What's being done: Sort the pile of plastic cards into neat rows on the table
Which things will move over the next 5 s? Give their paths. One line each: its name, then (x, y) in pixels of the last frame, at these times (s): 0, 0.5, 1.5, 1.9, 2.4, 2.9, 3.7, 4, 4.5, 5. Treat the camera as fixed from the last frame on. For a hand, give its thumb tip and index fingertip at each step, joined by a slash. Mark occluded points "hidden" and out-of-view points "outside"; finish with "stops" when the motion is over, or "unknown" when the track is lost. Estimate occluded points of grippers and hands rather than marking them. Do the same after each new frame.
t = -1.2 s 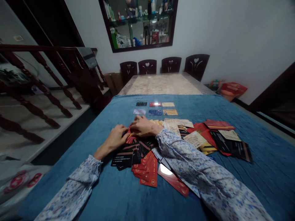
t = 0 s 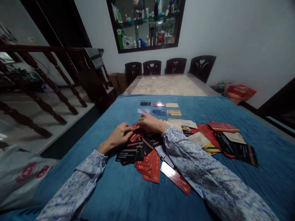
red card with gold stripe: (136, 129) (133, 128) (133, 126) (132, 125) (133, 123) (135, 117) (149, 108) (154, 105) (158, 103) (159, 103)
left hand: (132, 132)/(136, 131) (128, 130)/(134, 130) (126, 130)/(131, 122) (127, 128)/(129, 124) (128, 125)/(131, 121) (132, 124)/(133, 114) (143, 114)/(146, 105) (148, 110)/(151, 104) (152, 107)/(155, 104) (153, 106)/(156, 104)
right hand: (136, 128)/(138, 129) (140, 126)/(137, 126) (140, 124)/(134, 121) (139, 124)/(133, 121) (140, 124)/(134, 117) (140, 120)/(137, 112) (155, 113)/(152, 105) (160, 109)/(157, 103) (164, 107)/(162, 103) (164, 106)/(162, 103)

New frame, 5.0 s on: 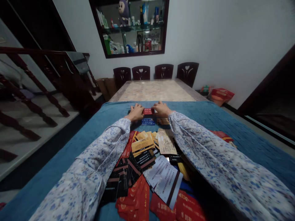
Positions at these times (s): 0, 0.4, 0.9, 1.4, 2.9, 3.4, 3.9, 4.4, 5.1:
left hand: (142, 115)/(145, 113) (144, 115)/(146, 114) (144, 115)/(145, 115) (144, 115)/(145, 114) (144, 119)/(147, 115) (148, 126)/(152, 121) (154, 132)/(158, 125) (162, 136)/(166, 131) (179, 157)/(184, 154)
right hand: (154, 115)/(152, 111) (154, 115)/(153, 112) (154, 114)/(153, 113) (154, 115)/(152, 113) (156, 117)/(153, 113) (161, 123)/(158, 119) (170, 129)/(164, 123) (177, 138)/(173, 132) (185, 147)/(181, 140)

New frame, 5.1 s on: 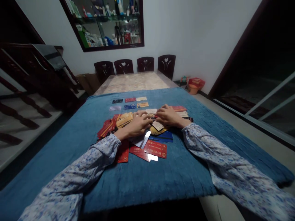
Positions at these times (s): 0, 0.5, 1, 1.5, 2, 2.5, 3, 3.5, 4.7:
red card with gold lettering: (156, 149) (156, 149) (167, 148) (168, 136) (157, 116) (158, 117) (158, 117) (159, 117) (155, 104)
left hand: (150, 125)/(154, 124) (152, 153)/(157, 142) (165, 151)/(164, 147) (167, 133)/(175, 131) (154, 115)/(151, 112) (150, 116)/(151, 109) (151, 121)/(155, 113) (150, 120)/(153, 113) (149, 109)/(150, 106)
right hand: (156, 120)/(154, 117) (160, 124)/(157, 121) (161, 123)/(159, 121) (164, 120)/(161, 119) (163, 116)/(160, 117) (164, 114)/(157, 111) (162, 114)/(158, 112) (160, 121)/(159, 113) (159, 108)/(158, 101)

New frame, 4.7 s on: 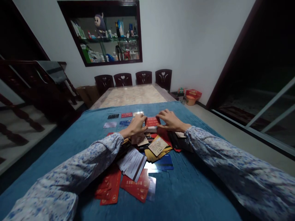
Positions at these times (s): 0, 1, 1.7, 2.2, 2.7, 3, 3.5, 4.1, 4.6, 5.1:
red card with gold lettering: (152, 122) (151, 111) stops
beige card with printed text: (158, 145) (158, 145) (158, 145) (158, 145) (158, 145) (158, 145) (159, 146) (163, 161) stops
left hand: (147, 127)/(147, 122) (146, 116)/(147, 113) (146, 116)/(146, 114) (146, 115)/(146, 115) (147, 116)/(150, 114) (151, 122)/(154, 119) (157, 140)/(159, 138) (163, 151)/(166, 149) (159, 147)/(153, 146) (158, 150)/(152, 147)
right hand: (157, 126)/(155, 118) (156, 114)/(154, 112) (154, 114)/(153, 112) (154, 114)/(154, 112) (159, 114)/(156, 111) (161, 120)/(158, 117) (162, 135)/(160, 133) (161, 137)/(158, 136) (160, 136)/(157, 135) (162, 139)/(160, 137)

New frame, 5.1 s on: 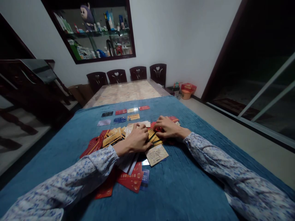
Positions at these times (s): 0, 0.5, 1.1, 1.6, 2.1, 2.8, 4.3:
gold card with black stripe: (153, 137) (150, 138) (148, 136) (149, 129) (147, 131) (148, 131) (146, 112)
left hand: (152, 144)/(146, 142) (148, 144)/(145, 145) (144, 140)/(146, 141) (140, 133)/(148, 129) (137, 134)/(145, 129) (143, 139)/(145, 129) (143, 118)/(143, 116)
right hand: (156, 134)/(155, 132) (156, 137)/(149, 136) (156, 134)/(152, 136) (154, 129)/(149, 128) (154, 127)/(149, 127) (154, 136)/(149, 126) (153, 117)/(150, 113)

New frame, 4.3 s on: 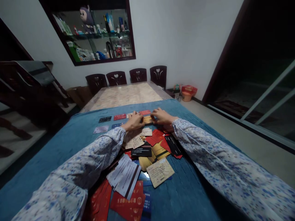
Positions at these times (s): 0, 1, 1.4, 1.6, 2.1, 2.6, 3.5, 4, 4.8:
left hand: (144, 125)/(143, 122) (143, 124)/(143, 123) (144, 124)/(144, 123) (143, 124)/(144, 123) (143, 124)/(146, 123) (149, 124)/(153, 119) (164, 133)/(163, 134) (160, 133)/(163, 135) (156, 129)/(161, 129)
right hand: (154, 123)/(151, 118) (153, 122)/(151, 119) (153, 121)/(151, 120) (153, 121)/(151, 120) (157, 121)/(154, 118) (165, 124)/(162, 121) (173, 130)/(171, 128) (171, 132)/(168, 131) (172, 130)/(166, 125)

